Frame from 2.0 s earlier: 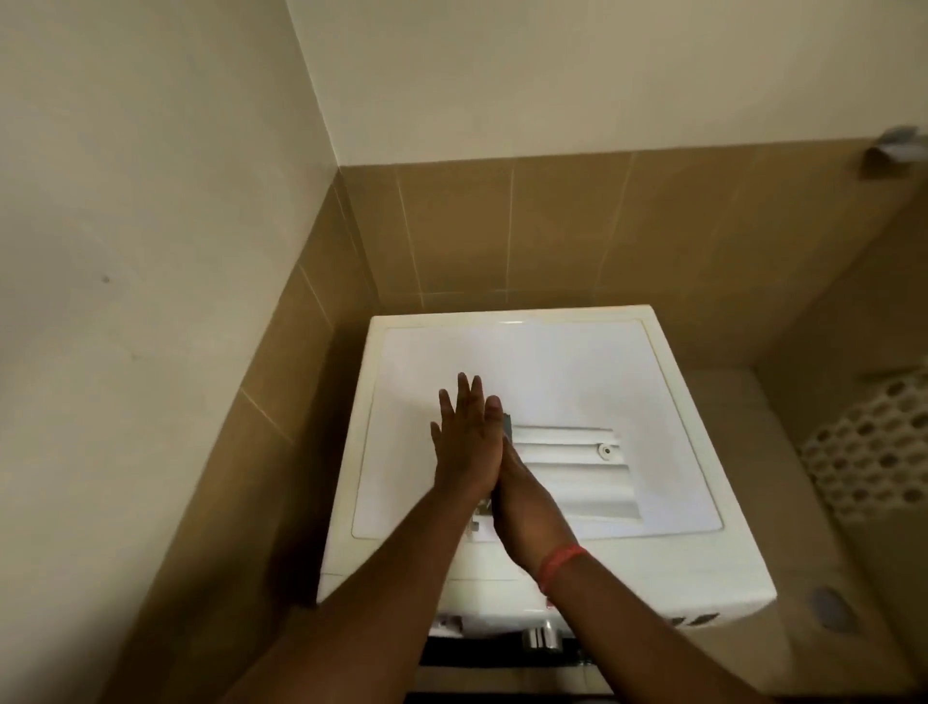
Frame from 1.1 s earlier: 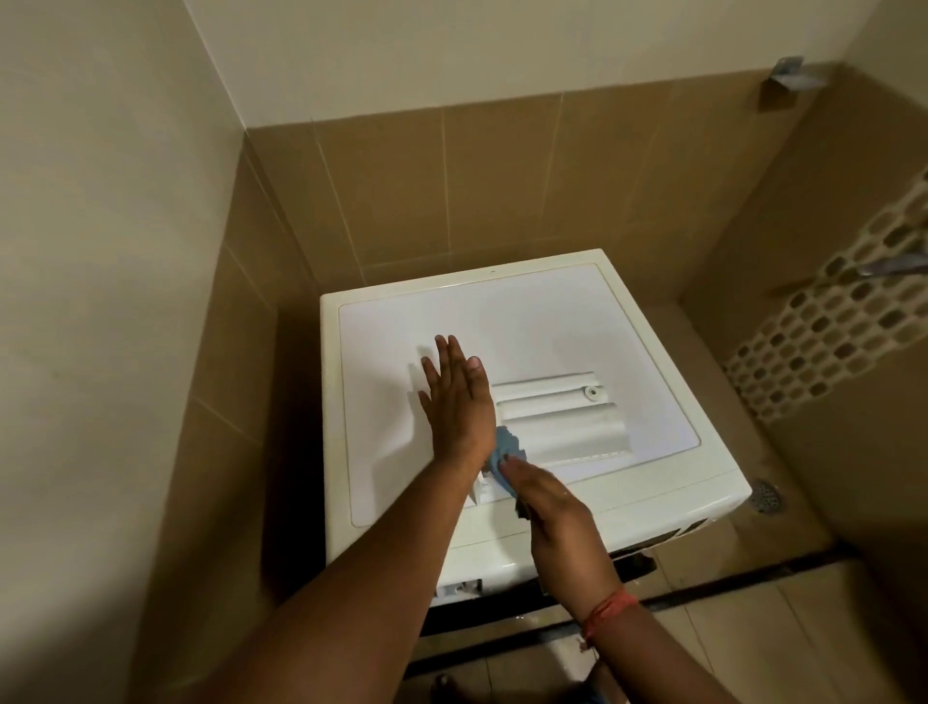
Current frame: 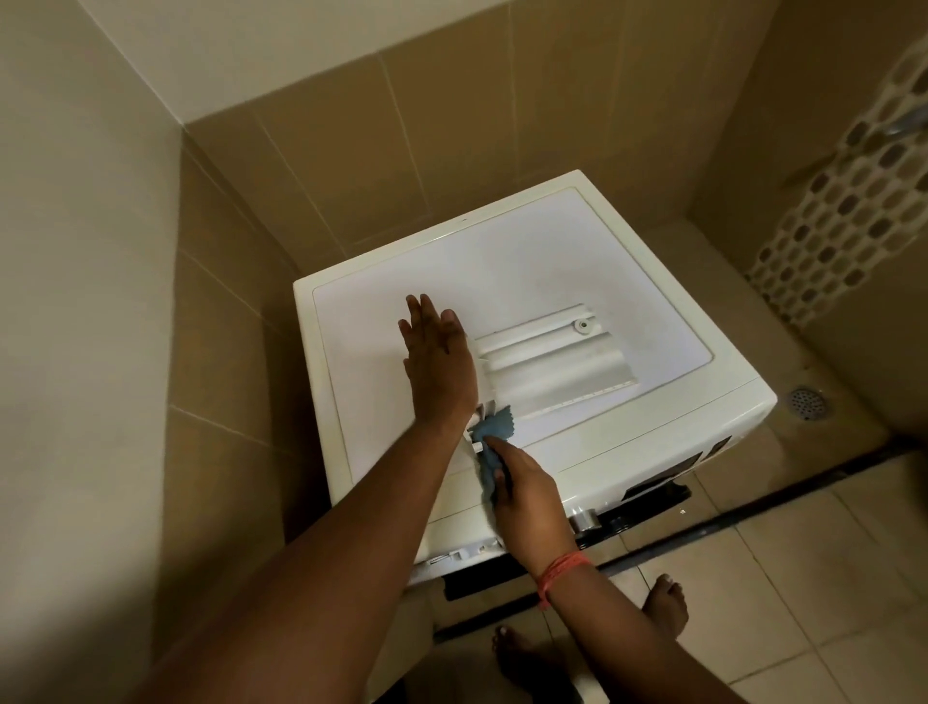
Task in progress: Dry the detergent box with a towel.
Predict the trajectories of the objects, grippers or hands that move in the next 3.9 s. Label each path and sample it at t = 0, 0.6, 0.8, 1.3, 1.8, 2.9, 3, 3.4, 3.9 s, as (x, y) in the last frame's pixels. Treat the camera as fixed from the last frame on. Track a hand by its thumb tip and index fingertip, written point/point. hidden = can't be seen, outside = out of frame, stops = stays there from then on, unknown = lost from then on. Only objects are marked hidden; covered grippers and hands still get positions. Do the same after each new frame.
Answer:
white plastic detergent drawer: (536, 369) (545, 365) (536, 341) (541, 358) (543, 347) (538, 360) (510, 369) (523, 362) (531, 356)
small blue towel: (492, 438) (509, 354) (518, 381) (521, 364) (503, 367) (510, 360) (520, 366) (549, 370) (530, 391)
left hand: (442, 317)/(419, 294) (456, 316)/(427, 297) (460, 314)/(426, 297) (469, 315)/(425, 295) (472, 314)/(422, 294) (470, 317)/(423, 295) (470, 317)/(424, 295) (469, 319)/(425, 296) (479, 322)/(427, 297)
right hand: (503, 466)/(478, 440) (518, 400)/(495, 367) (546, 406)/(515, 368) (548, 397)/(522, 372) (519, 392)/(498, 376) (498, 422)/(494, 363) (518, 408)/(526, 347) (524, 399)/(564, 357) (507, 405)/(545, 376)

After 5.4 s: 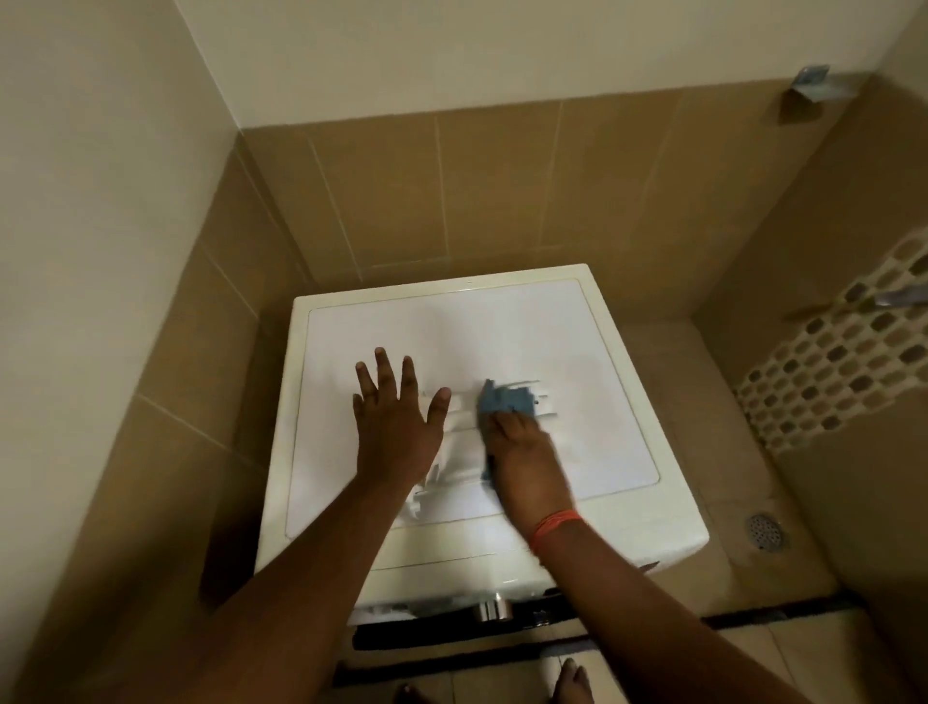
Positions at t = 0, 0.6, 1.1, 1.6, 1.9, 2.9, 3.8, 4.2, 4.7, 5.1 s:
white plastic detergent drawer: (473, 438) (492, 424) (490, 427) (482, 419) (480, 410) (458, 440) (465, 453) (468, 448) (472, 441) (476, 442)
small blue towel: (505, 405) (462, 418) (463, 424) (462, 410) (465, 396) (465, 395) (423, 388) (419, 375) (450, 400) (450, 416)
left hand: (444, 390)/(403, 356) (452, 391)/(402, 355) (447, 388)/(401, 353) (437, 390)/(403, 356) (436, 387)/(404, 357) (443, 385)/(401, 355) (429, 382)/(399, 349) (426, 381)/(397, 347) (431, 381)/(399, 348) (435, 383)/(403, 349)
right hand: (494, 458)/(481, 409) (461, 463)/(442, 435) (468, 460)/(449, 428) (462, 454)/(440, 402) (442, 423)/(429, 403) (463, 438)/(451, 408) (424, 390)/(408, 396) (411, 385)/(405, 387) (451, 387)/(436, 391) (442, 403)/(439, 408)

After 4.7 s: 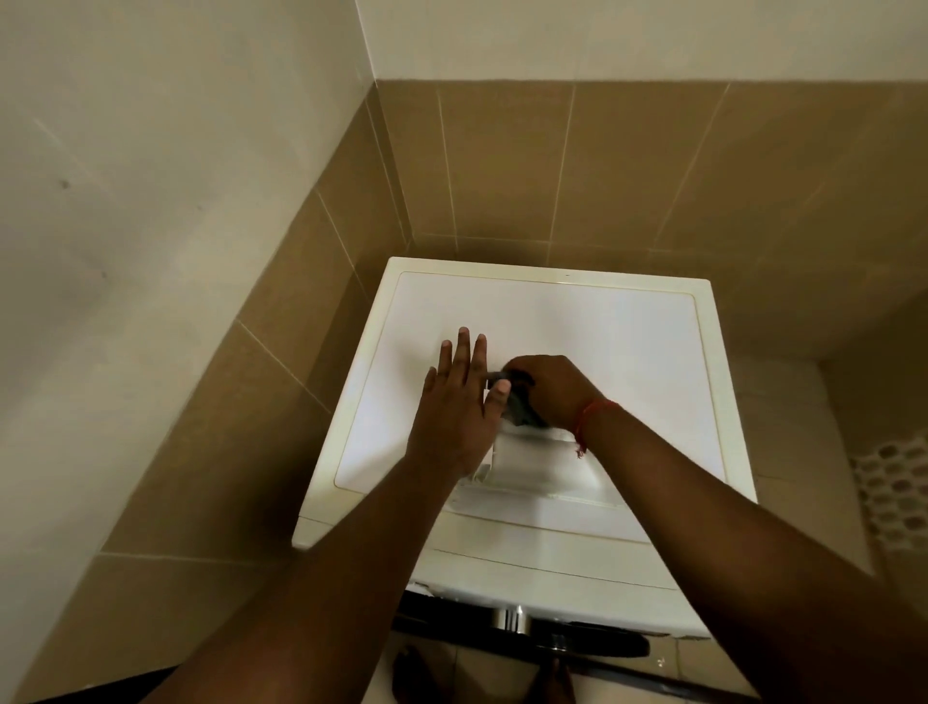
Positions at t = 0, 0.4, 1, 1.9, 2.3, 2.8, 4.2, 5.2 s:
white plastic detergent drawer: (531, 451) (535, 453) (534, 455) (547, 448) (547, 448) (556, 451) (550, 456) (566, 459)
small blue towel: (518, 399) (514, 416) (518, 418) (544, 412) (577, 422) (622, 423) (642, 502) (512, 387)
right hand: (522, 386)/(506, 386) (508, 401)/(505, 404) (505, 397)/(502, 403) (521, 387)/(517, 397) (555, 392)/(547, 401) (610, 391)/(599, 403) (660, 497)/(654, 478) (513, 393)/(498, 396)

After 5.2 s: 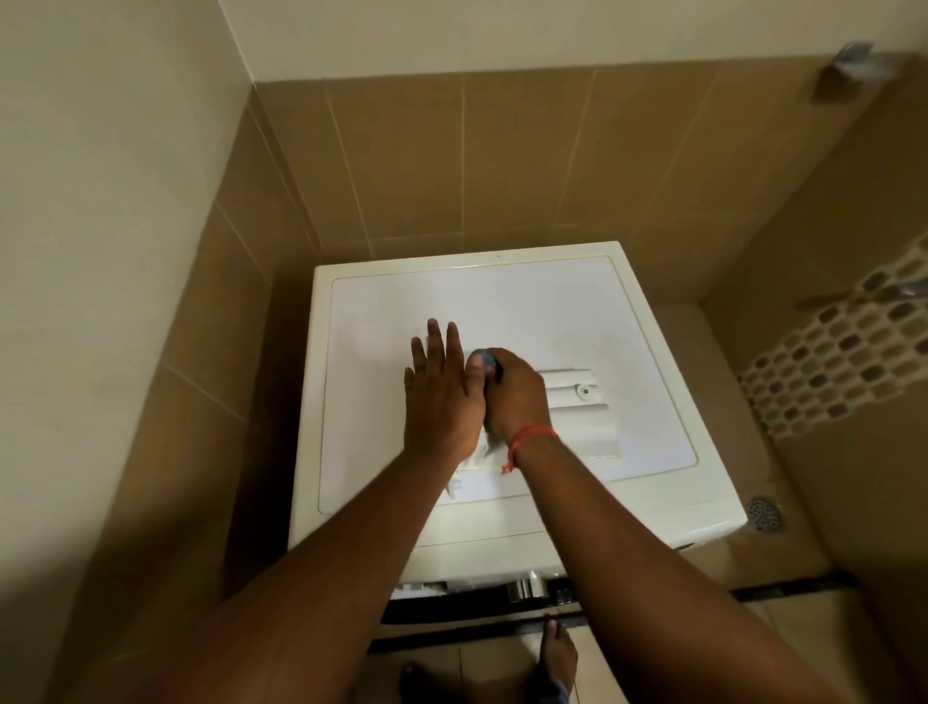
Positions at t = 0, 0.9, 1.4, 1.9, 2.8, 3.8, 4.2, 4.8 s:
white plastic detergent drawer: (554, 418) (527, 422) (545, 418) (537, 385) (520, 420) (528, 403) (533, 397) (537, 396)
small blue towel: (487, 364) (510, 376) (610, 383) (636, 346) (607, 457) (560, 410) (537, 455) (527, 461)
left hand: (474, 355)/(449, 322) (489, 364)/(458, 327) (485, 357)/(445, 320) (420, 320)/(425, 326) (456, 483)/(461, 450) (508, 392)/(457, 352) (501, 385)/(454, 347) (501, 380)/(462, 344)
right hand: (490, 370)/(476, 376) (514, 377)/(508, 381) (603, 365)/(600, 367) (646, 340)/(631, 338) (630, 445)/(609, 429) (575, 446)/(564, 433) (549, 453)/(536, 435) (532, 460)/(522, 439)

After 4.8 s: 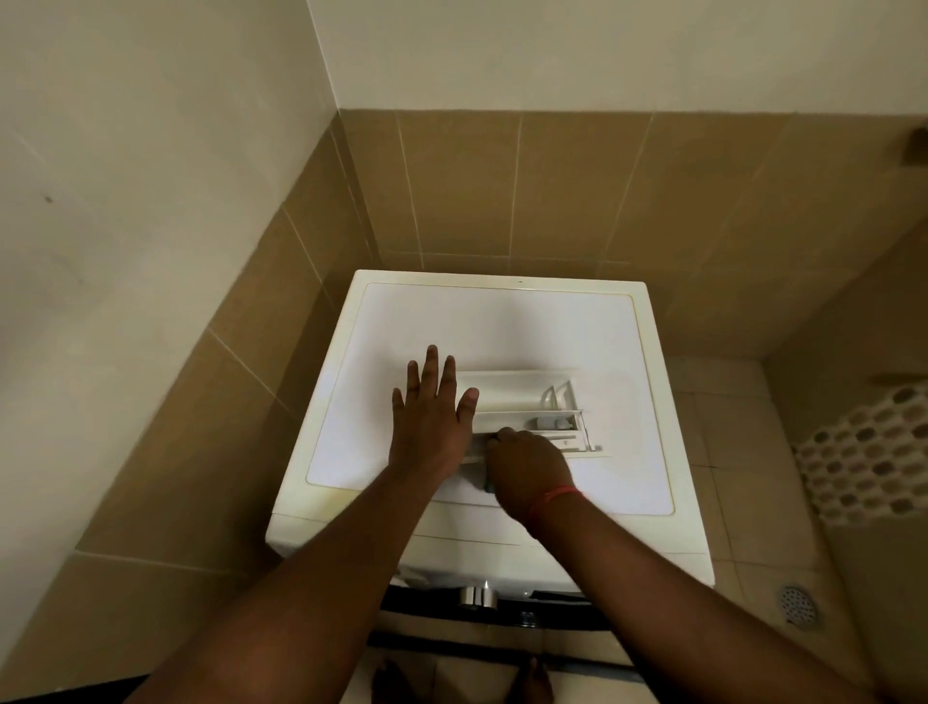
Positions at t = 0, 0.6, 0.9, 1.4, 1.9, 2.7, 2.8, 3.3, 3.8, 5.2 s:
white plastic detergent drawer: (508, 412) (506, 416) (494, 419) (505, 415) (514, 410) (505, 410) (524, 402) (498, 406) (502, 410) (501, 417)
small blue towel: (489, 472) (462, 475) (563, 453) (559, 449) (469, 432) (458, 438) (470, 425) (465, 432) (468, 450) (470, 448)
left hand: (473, 390)/(450, 354) (465, 396)/(446, 363) (463, 392)/(447, 361) (465, 392)/(445, 357) (447, 381)/(437, 350) (436, 377)/(431, 347) (437, 379)/(432, 349) (441, 380)/(428, 350) (450, 382)/(431, 352) (455, 385)/(433, 356)
right hand: (493, 471)/(490, 450) (478, 490)/(460, 472) (573, 467)/(565, 435) (562, 477)/(553, 454) (462, 451)/(449, 445) (481, 462)/(435, 458) (492, 417)/(461, 396) (488, 468)/(442, 459) (474, 470)/(457, 451) (494, 472)/(458, 448)

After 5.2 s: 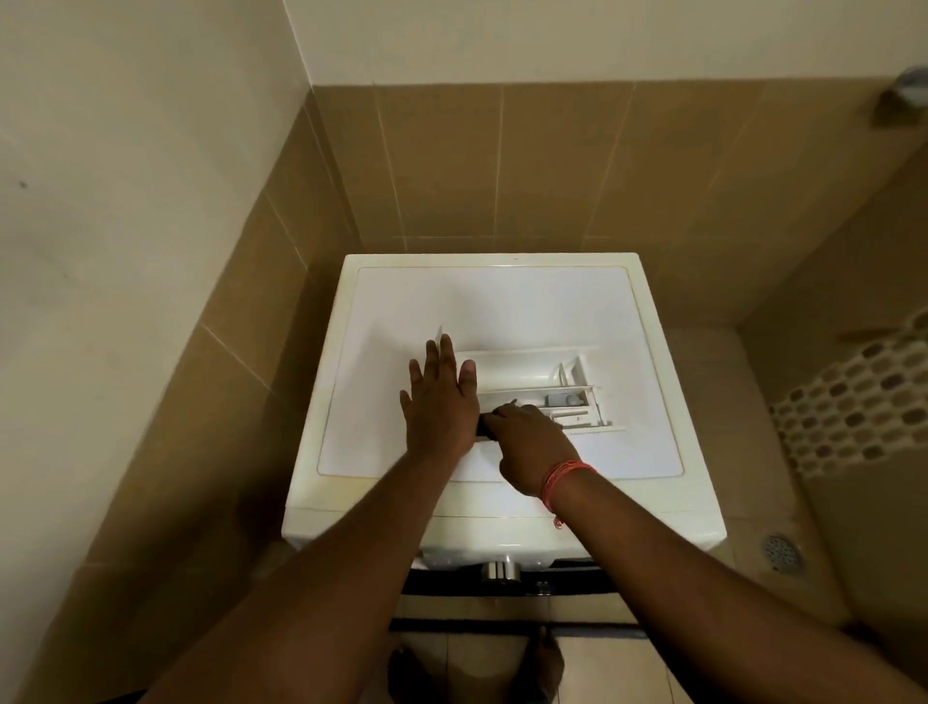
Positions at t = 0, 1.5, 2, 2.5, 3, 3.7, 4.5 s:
white plastic detergent drawer: (516, 392) (519, 381) (513, 391) (515, 373) (519, 379) (516, 382) (520, 390)
small blue towel: (486, 425) (499, 419) (567, 407) (495, 390) (551, 402) (500, 403) (572, 397)
right hand: (513, 447)/(474, 426) (516, 431)/(487, 399) (576, 382)/(558, 380) (526, 401)/(510, 383) (493, 418)/(479, 404) (540, 413)/(511, 405) (617, 433)/(585, 396)

